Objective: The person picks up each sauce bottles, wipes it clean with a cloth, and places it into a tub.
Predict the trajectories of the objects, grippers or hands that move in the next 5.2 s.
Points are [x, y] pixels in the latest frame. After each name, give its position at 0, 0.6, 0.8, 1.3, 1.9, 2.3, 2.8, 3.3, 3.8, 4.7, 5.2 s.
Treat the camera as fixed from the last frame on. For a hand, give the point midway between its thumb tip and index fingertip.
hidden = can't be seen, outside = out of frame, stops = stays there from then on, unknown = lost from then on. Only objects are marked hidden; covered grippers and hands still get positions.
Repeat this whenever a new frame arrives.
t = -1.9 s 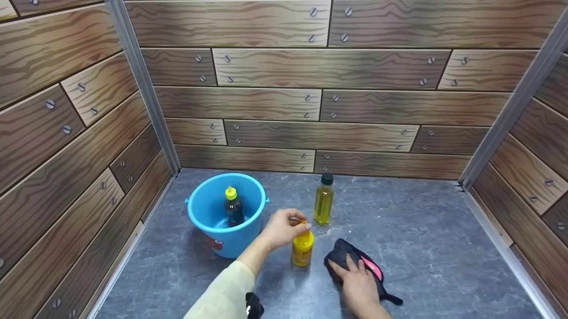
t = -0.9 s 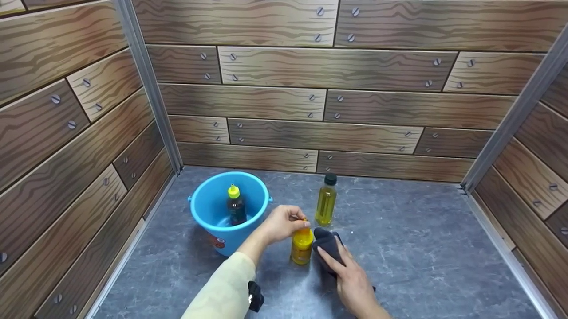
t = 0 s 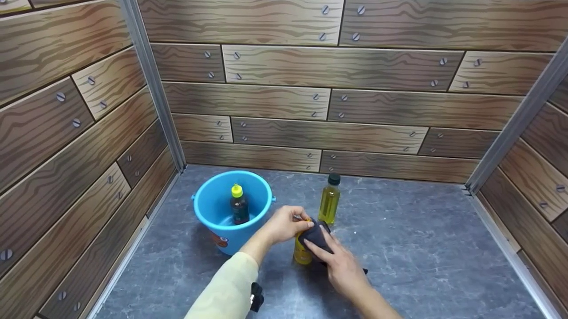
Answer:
black and pink cloth: [318, 239] [313, 237] [313, 237] [312, 238] [314, 241] [314, 242] [315, 244] [317, 249] [323, 255] [334, 259] [338, 259]
right hand: [322, 252] [318, 250] [317, 250] [316, 253] [318, 256] [317, 259] [318, 260] [318, 263] [320, 269] [323, 276] [327, 274]

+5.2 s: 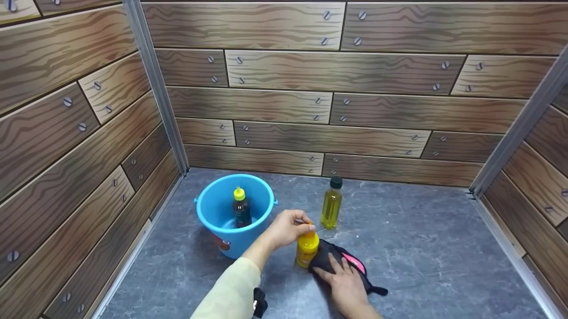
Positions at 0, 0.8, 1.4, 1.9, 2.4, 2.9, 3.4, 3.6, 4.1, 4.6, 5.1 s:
black and pink cloth: [340, 263] [344, 252] [344, 250] [343, 250] [327, 248] [318, 244] [314, 241] [312, 241] [312, 242] [314, 246] [317, 252]
right hand: [329, 278] [347, 263] [346, 258] [346, 260] [334, 260] [322, 257] [317, 255] [316, 254] [315, 256] [316, 260] [317, 267]

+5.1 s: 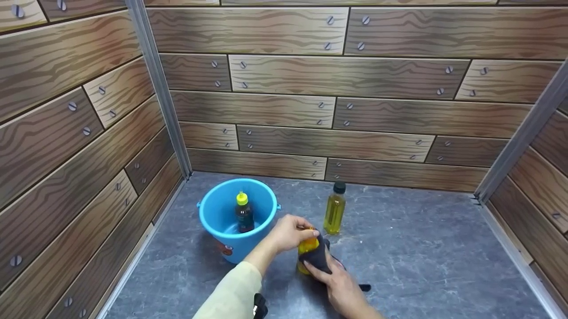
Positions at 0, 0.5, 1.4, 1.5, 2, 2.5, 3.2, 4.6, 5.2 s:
black and pink cloth: [320, 258] [327, 264] [332, 267] [332, 267] [339, 267] [350, 267] [347, 261] [329, 248] [320, 248]
right hand: [321, 273] [321, 277] [324, 283] [325, 284] [326, 284] [342, 275] [349, 272] [335, 262] [324, 260]

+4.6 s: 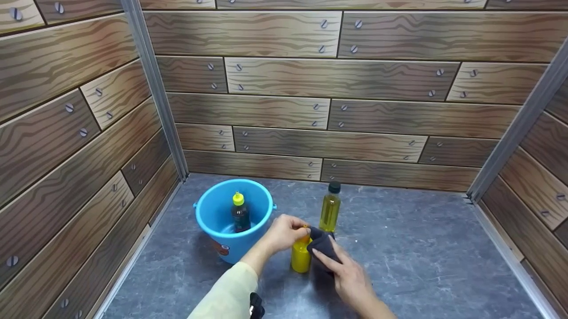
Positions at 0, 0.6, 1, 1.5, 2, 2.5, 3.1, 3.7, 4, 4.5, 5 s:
black and pink cloth: [324, 247] [315, 247] [313, 245] [311, 245] [311, 247] [311, 250] [320, 260] [335, 265] [359, 264] [374, 265] [374, 265]
right hand: [330, 261] [319, 259] [317, 257] [315, 258] [314, 263] [315, 266] [317, 276] [330, 281] [352, 277] [365, 274] [365, 274]

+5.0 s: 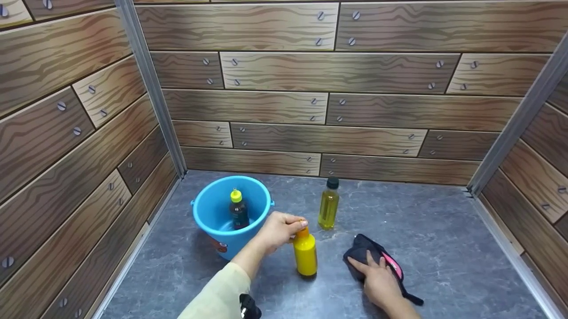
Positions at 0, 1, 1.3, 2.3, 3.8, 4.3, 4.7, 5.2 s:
yellow bottle with orange cap: [305, 253] [279, 207] [257, 194] [226, 210] [226, 220] stops
left hand: [315, 225] [275, 173] [251, 162] [231, 182] [242, 186] [253, 156] [296, 156] [336, 173]

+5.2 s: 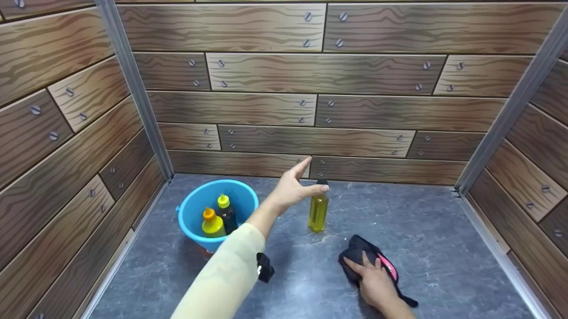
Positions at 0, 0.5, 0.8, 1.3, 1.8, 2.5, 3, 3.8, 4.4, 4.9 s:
black and pink cloth: [368, 261] [368, 261] [368, 261] [368, 261] [368, 261] [369, 261] [369, 260] [363, 257] [320, 238] [309, 234]
clear oil bottle with dark cap: [318, 208] [318, 208] [318, 208] [318, 208] [316, 213] [303, 230] [301, 237] stops
left hand: [325, 176] [330, 179] [331, 183] [333, 188] [330, 193] [316, 207] [315, 217] stops
right hand: [359, 270] [359, 270] [360, 269] [359, 269] [359, 269] [360, 269] [359, 269] [357, 263] [324, 249] [311, 247]

